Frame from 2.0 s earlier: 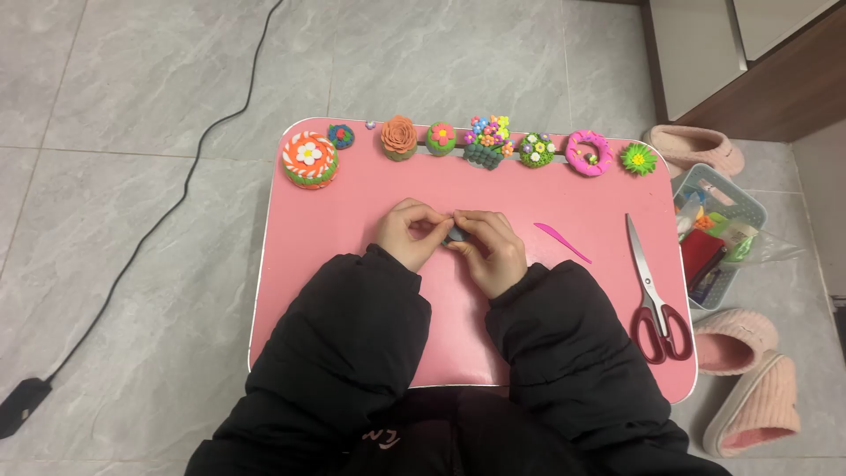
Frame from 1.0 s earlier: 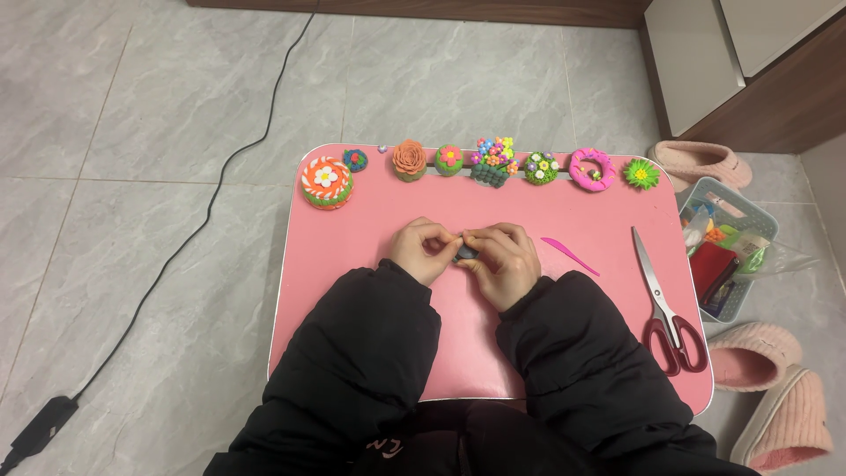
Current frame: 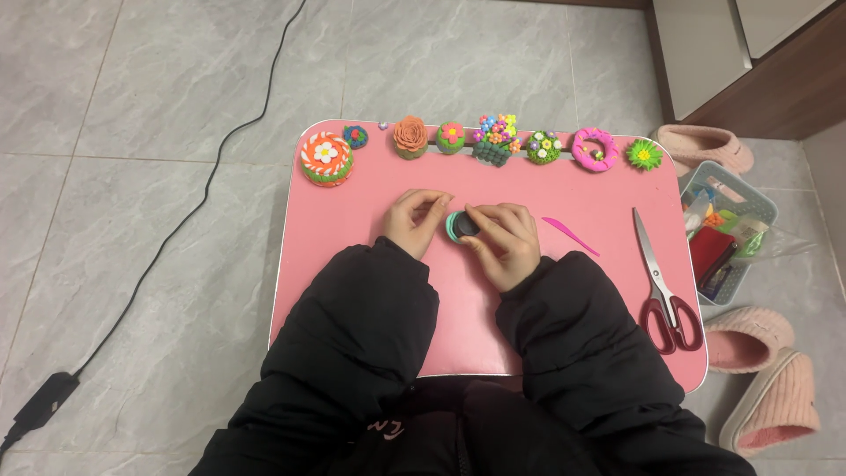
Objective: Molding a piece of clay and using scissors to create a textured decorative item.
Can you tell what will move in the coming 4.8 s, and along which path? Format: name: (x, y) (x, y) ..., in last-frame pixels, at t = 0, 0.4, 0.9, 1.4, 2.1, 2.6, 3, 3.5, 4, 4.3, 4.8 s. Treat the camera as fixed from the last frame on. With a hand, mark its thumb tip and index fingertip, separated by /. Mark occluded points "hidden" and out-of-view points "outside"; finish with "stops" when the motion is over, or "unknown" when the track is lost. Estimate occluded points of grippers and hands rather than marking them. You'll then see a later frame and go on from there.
mint green clay: (451, 226) (459, 225) (458, 228) (459, 217) (461, 208) (463, 204) (459, 207) (451, 212) (446, 201) stops
black bottle cap: (465, 225) (476, 219) (475, 221) (476, 219) (476, 216) (470, 217) (473, 213) (468, 213) (488, 205) (497, 203) (516, 208)
left hand: (447, 201)/(449, 197) (463, 203)/(476, 198) (462, 204)/(471, 201) (455, 202)/(457, 193) (452, 204)/(453, 204) (460, 207)/(459, 204) (452, 205)/(452, 201) (448, 201)/(450, 201) (446, 196)/(440, 189) stops
right hand: (458, 236)/(465, 205) (468, 229)/(479, 198) (469, 230)/(477, 202) (468, 231)/(483, 206) (467, 226)/(481, 204) (461, 231)/(474, 207) (466, 224)/(481, 201) (468, 226)/(474, 207) (481, 216)/(498, 188) (492, 215)/(509, 187) (502, 219)/(521, 208)

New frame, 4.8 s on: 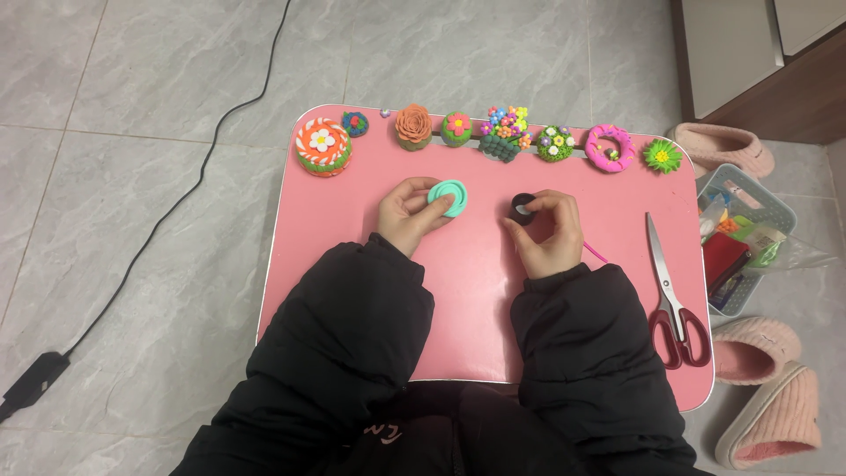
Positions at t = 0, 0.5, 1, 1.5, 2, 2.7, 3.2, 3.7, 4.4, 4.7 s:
mint green clay: (447, 198) (447, 203) (465, 218) (463, 223) (469, 194) (477, 207) (467, 194) (465, 211) (465, 222) (465, 208)
black bottle cap: (522, 208) (540, 202) (566, 190) stops
left hand: (449, 198)/(441, 184) (442, 194)/(445, 186) (472, 214)/(469, 195) (465, 216)/(471, 206) (455, 188)/(435, 171) (459, 193)/(470, 181) (464, 207)/(464, 193) (457, 203)/(463, 221) (455, 192)/(476, 213) (464, 201)/(474, 217)
right hand: (507, 217)/(528, 207) (526, 216)/(541, 205) (557, 206)/(569, 196) (508, 216)/(520, 191) (457, 206)/(458, 168) (477, 192)/(463, 182) (470, 193)/(453, 177) (487, 204)/(446, 184) (461, 213)/(451, 196) (471, 223)/(463, 172)

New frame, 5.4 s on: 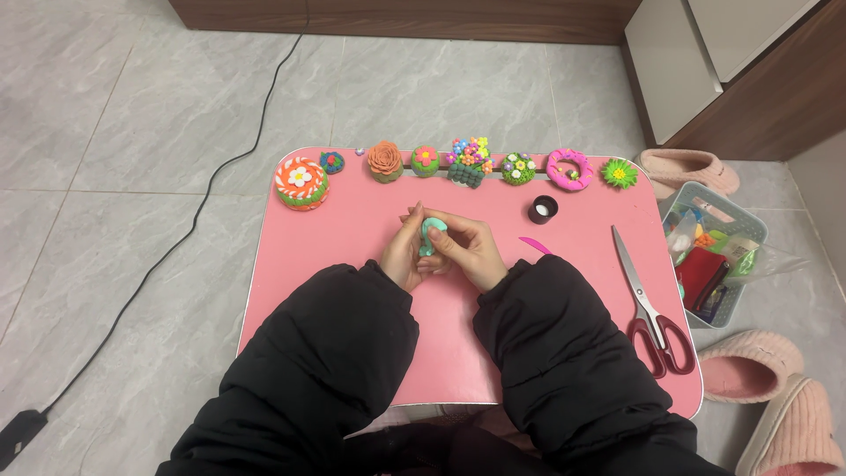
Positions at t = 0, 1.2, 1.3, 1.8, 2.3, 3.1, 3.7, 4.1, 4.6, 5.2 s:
mint green clay: (432, 233) (428, 243) (425, 240) (430, 240) (430, 242) (439, 235) (427, 231) (431, 235) (449, 224) (444, 232)
left hand: (414, 198)/(438, 242) (424, 206)/(440, 239) (420, 203)/(440, 241) (423, 205)/(441, 231) (425, 208)/(444, 232) (431, 210)/(449, 222) (431, 222)/(446, 230) (420, 208)/(451, 219) (447, 225)/(454, 249) (428, 208)/(447, 251)
right hand: (429, 230)/(417, 208) (430, 219)/(415, 230) (434, 213)/(421, 240) (427, 226)/(415, 214) (426, 228)/(415, 215) (429, 231)/(418, 215) (437, 223)/(421, 208) (435, 231)/(427, 217) (449, 221)/(438, 214) (443, 236)/(436, 212)

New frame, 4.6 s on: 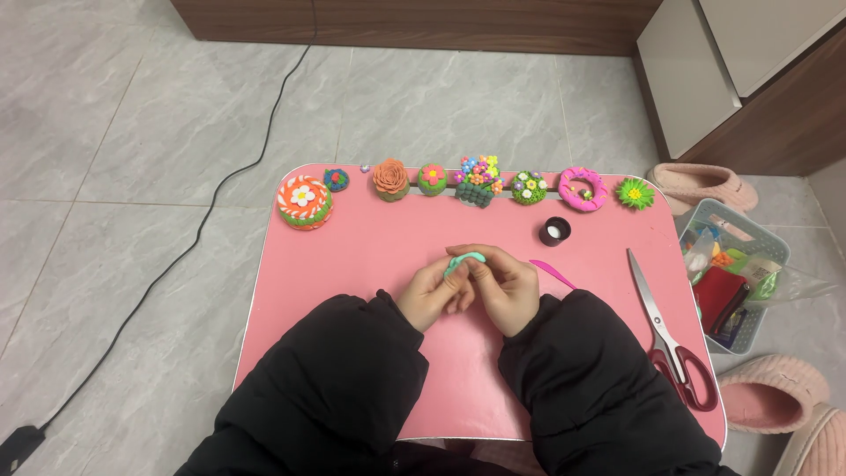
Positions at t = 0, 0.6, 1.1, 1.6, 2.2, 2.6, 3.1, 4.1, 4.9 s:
left hand: (461, 261)/(469, 285) (442, 243)/(462, 288) (464, 261)/(470, 275) (453, 255)/(466, 283) (441, 243)/(470, 293) (452, 256)/(473, 278) (434, 233)/(461, 293) (445, 240)/(469, 279) (449, 259)/(455, 291)
right hand: (465, 259)/(452, 251) (458, 274)/(451, 248) (460, 261)/(449, 246) (461, 266)/(443, 236) (457, 271)/(456, 250) (463, 272)/(447, 231) (448, 280)/(447, 259) (452, 272)/(445, 257) (459, 270)/(446, 232)

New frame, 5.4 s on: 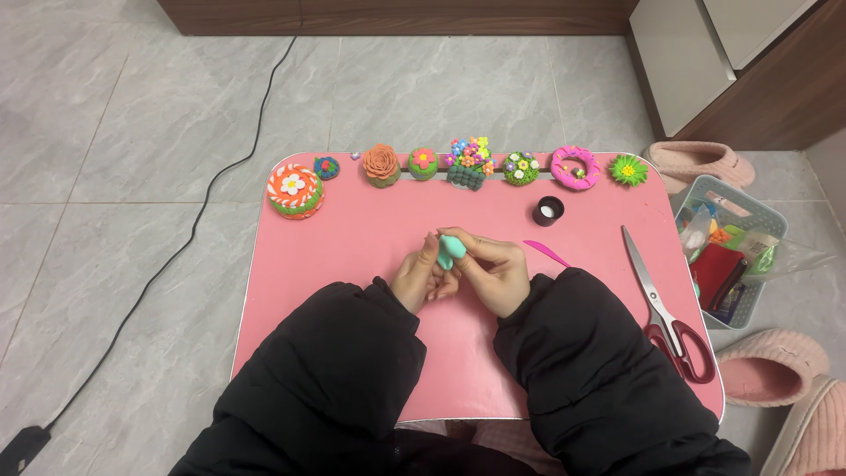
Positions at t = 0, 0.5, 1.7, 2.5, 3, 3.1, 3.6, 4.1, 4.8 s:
mint green clay: (451, 250) (440, 250) (446, 242) (437, 247) (443, 254) (434, 247) (443, 233) (438, 238) (460, 232)
left hand: (426, 233)/(457, 278) (441, 252)/(453, 276) (450, 245)/(446, 294) (439, 243)/(446, 278) (432, 233)/(451, 269) (427, 234)/(445, 263) (434, 231)/(448, 263) (439, 236)/(445, 264) (473, 208)/(470, 158)
right hand: (449, 254)/(444, 229) (448, 251)/(422, 232) (449, 233)/(429, 222) (450, 243)/(431, 233) (444, 258)/(428, 235) (443, 269)/(423, 226) (448, 247)/(441, 224) (441, 249)/(434, 229) (497, 189)/(492, 151)

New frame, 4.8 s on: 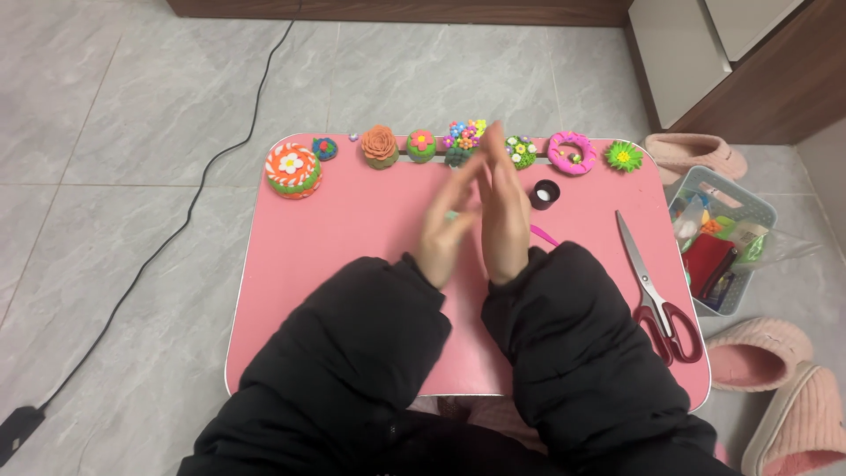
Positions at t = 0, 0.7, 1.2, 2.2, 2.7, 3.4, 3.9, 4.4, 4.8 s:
mint green clay: (452, 216) (485, 207) (462, 205) (423, 201) (452, 208) (454, 205) (449, 203) (450, 196) (443, 195)
left hand: (465, 191)/(464, 142) (487, 146)/(449, 98) (526, 215)/(542, 144) (391, 155)/(419, 162) (430, 209)/(428, 194) (418, 196)/(424, 194) (415, 199)/(418, 194) (404, 185)/(410, 193) (392, 179)/(402, 187)
right hand: (488, 172)/(485, 135) (468, 192)/(515, 141) (546, 149)/(531, 114) (426, 209)/(437, 178) (459, 217)/(463, 198) (470, 208)/(469, 197) (471, 205)/(471, 194) (486, 195)/(483, 185) (494, 192)/(489, 189)

